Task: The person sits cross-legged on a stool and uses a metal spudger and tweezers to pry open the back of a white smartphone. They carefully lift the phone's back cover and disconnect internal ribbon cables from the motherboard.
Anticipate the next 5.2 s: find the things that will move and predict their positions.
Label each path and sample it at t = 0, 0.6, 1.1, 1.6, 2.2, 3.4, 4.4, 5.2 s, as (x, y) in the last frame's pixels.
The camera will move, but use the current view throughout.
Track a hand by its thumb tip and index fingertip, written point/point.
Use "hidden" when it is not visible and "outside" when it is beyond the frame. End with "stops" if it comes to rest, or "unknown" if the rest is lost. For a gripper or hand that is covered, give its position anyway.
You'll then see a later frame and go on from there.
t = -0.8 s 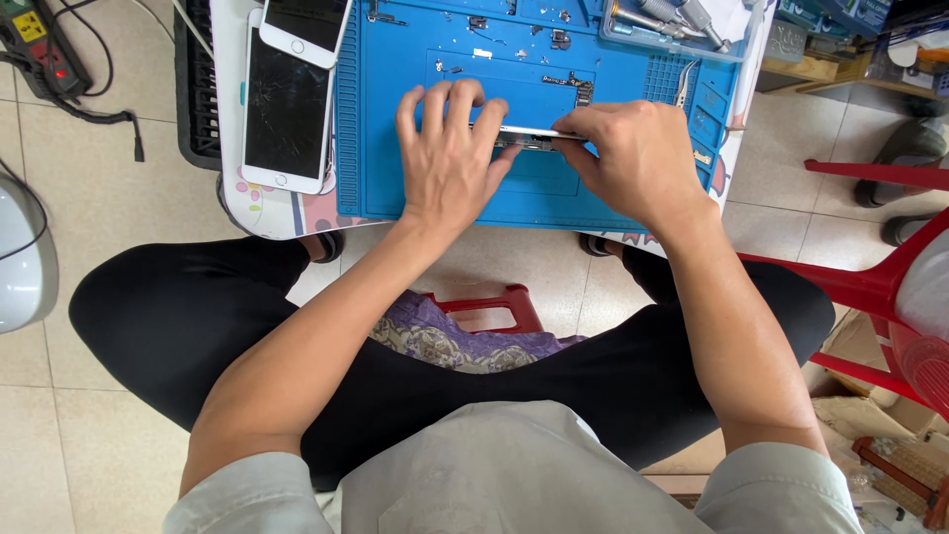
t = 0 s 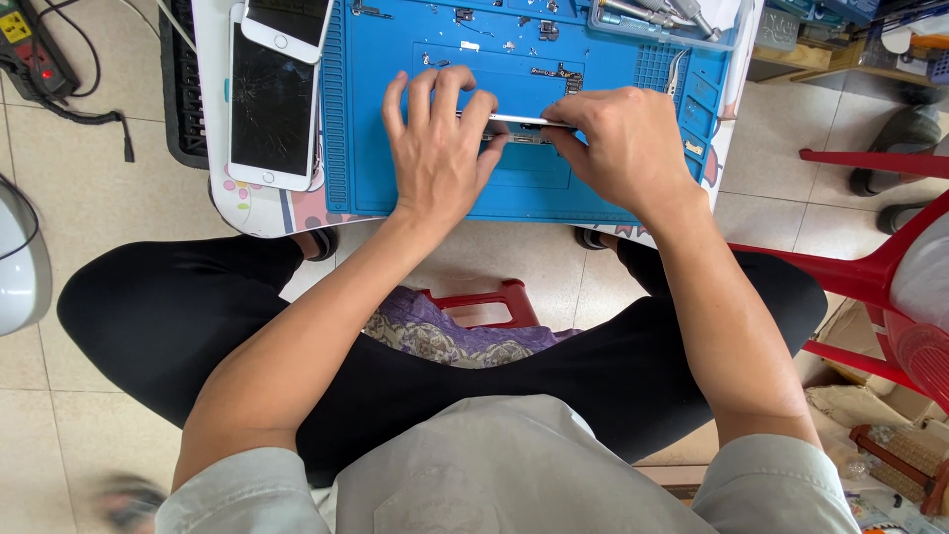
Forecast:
opened smartphone housing: (504, 128) (498, 132) (489, 147) (485, 140) stops
metal tweezers: (673, 77) (673, 77) (673, 77) (667, 104) (676, 77) outside outside (563, 154)
left hand: (498, 125)/(485, 109) (476, 121)/(479, 111) (469, 149)/(481, 105) (478, 158)/(483, 91) (479, 160)/(488, 94) (482, 191)/(485, 106) (475, 169)/(470, 98) (507, 131)/(522, 125)
right hand: (548, 125)/(550, 125) (558, 117)/(559, 115) (637, 116)/(666, 131) (654, 117)/(680, 131) (679, 102)/(683, 125) outside outside (571, 151)/(563, 142)

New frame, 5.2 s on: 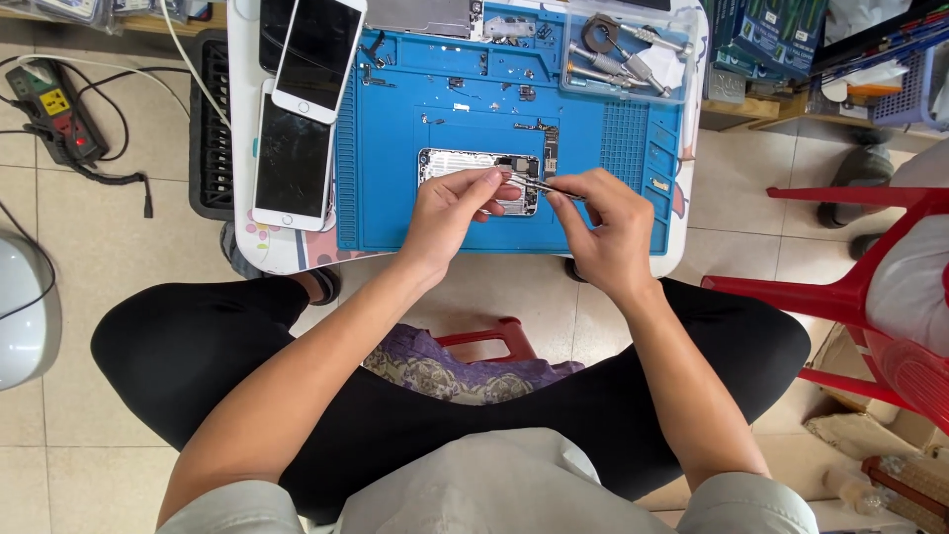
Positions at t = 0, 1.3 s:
metal tweezers: (546, 188) (550, 229)
left hand: (498, 175)/(511, 170) (510, 219)/(524, 211)
right hand: (553, 189)/(546, 182) (577, 223)/(564, 230)

